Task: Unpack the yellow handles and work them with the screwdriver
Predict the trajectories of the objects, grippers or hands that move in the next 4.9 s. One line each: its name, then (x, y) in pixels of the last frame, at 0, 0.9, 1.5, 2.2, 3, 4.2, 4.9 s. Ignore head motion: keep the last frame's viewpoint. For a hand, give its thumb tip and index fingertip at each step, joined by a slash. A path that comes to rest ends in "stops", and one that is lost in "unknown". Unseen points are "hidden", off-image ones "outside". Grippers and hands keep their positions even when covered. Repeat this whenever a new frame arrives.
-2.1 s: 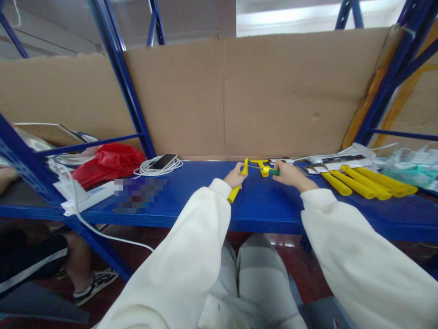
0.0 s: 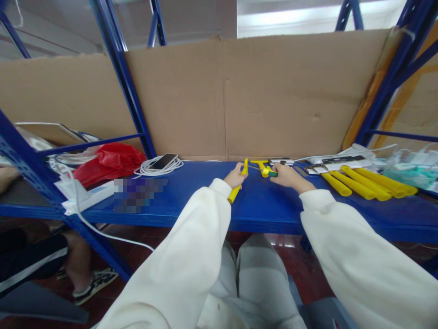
green and yellow screwdriver: (270, 173) (269, 172) (270, 172) (270, 171) (270, 172) (270, 174) (267, 182)
right hand: (270, 178)/(270, 173) (270, 177)/(270, 173) (271, 177)/(270, 174) (269, 177)/(269, 176) (270, 178)/(270, 173) (269, 179)/(269, 176) (264, 186)/(266, 186)

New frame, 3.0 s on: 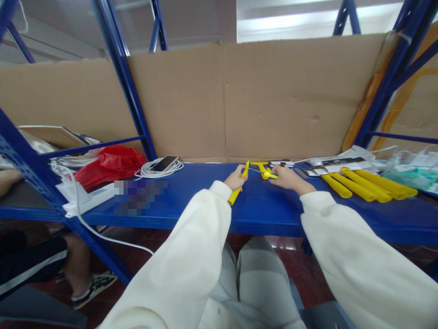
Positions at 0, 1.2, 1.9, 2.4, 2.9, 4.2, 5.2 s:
green and yellow screwdriver: (270, 175) (270, 176) (267, 184) (271, 186) stops
left hand: (246, 178)/(246, 169) (247, 177)/(247, 169) (250, 176)/(252, 168) (255, 179)/(258, 168) (257, 181)/(261, 169) (252, 179)/(254, 168) (255, 178)/(256, 166)
right hand: (270, 180)/(270, 175) (269, 180)/(269, 178) (264, 188)/(266, 188) (259, 172)/(261, 171) (259, 171)/(265, 173) (297, 175)/(296, 173) unknown

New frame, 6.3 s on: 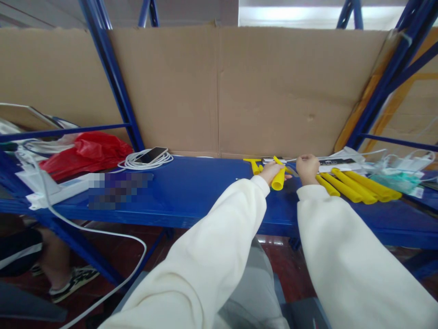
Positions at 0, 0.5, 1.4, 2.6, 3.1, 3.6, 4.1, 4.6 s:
yellow T-shaped scraper handle: (279, 176) (246, 166) (231, 173) (232, 173) (233, 173) (233, 173) (233, 173) (239, 175)
left hand: (285, 166)/(285, 162) (250, 153)/(247, 143) (237, 162)/(237, 148) (238, 163)/(237, 150) (238, 163)/(238, 150) (238, 163)/(238, 150) (238, 163)/(238, 150) (247, 168)/(254, 154)
right hand: (299, 158)/(297, 159) (284, 172)/(278, 171) (289, 176)/(283, 176) (288, 175)/(282, 174) (286, 173)/(281, 174) (287, 174)/(282, 174) (289, 174)/(284, 173) (285, 173)/(281, 171)

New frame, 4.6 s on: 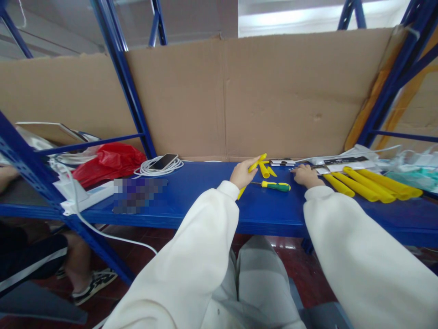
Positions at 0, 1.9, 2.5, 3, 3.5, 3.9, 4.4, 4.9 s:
yellow T-shaped scraper handle: (248, 177) (259, 173) stops
small yellow clamp plate: hidden hidden hidden hidden hidden (269, 170) (279, 162) (280, 162)
left hand: (255, 170)/(262, 156) (253, 178)/(265, 174) stops

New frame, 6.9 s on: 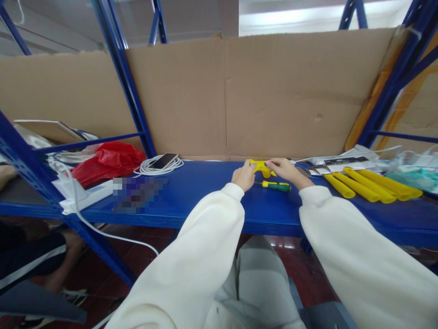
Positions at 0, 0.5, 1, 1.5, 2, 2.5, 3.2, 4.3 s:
yellow T-shaped scraper handle: (256, 168) (255, 169) (271, 166) (263, 161) (256, 167) stops
left hand: (253, 174)/(256, 166) (252, 174)/(258, 163) (266, 185)/(274, 173) (264, 176)/(268, 167) (260, 172)/(261, 165) (263, 175)/(263, 170) (263, 175)/(263, 171) (245, 168)/(250, 167)
right hand: (264, 163)/(261, 166) (262, 164)/(260, 164) (282, 150)/(282, 151) (266, 162)/(266, 148) (270, 165)/(266, 155) (269, 166)/(264, 159) (270, 166)/(264, 163) (303, 170)/(313, 167)

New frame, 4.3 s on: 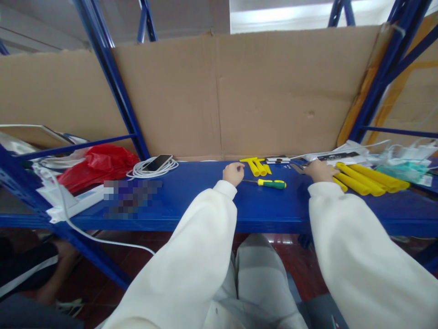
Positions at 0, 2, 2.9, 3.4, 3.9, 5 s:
yellow scraper with card packaging: (339, 184) (309, 155) (249, 159) (247, 161) (246, 170) (242, 163)
left hand: (240, 167)/(245, 166) (245, 167)/(247, 161) (234, 157)/(235, 156) (244, 159)/(245, 157) (237, 158)/(236, 154) unknown
right hand: (297, 167)/(307, 163) (309, 147)/(312, 138) (248, 160)/(243, 154) (245, 162)/(240, 157) (249, 157)/(252, 154) (248, 158)/(255, 158)

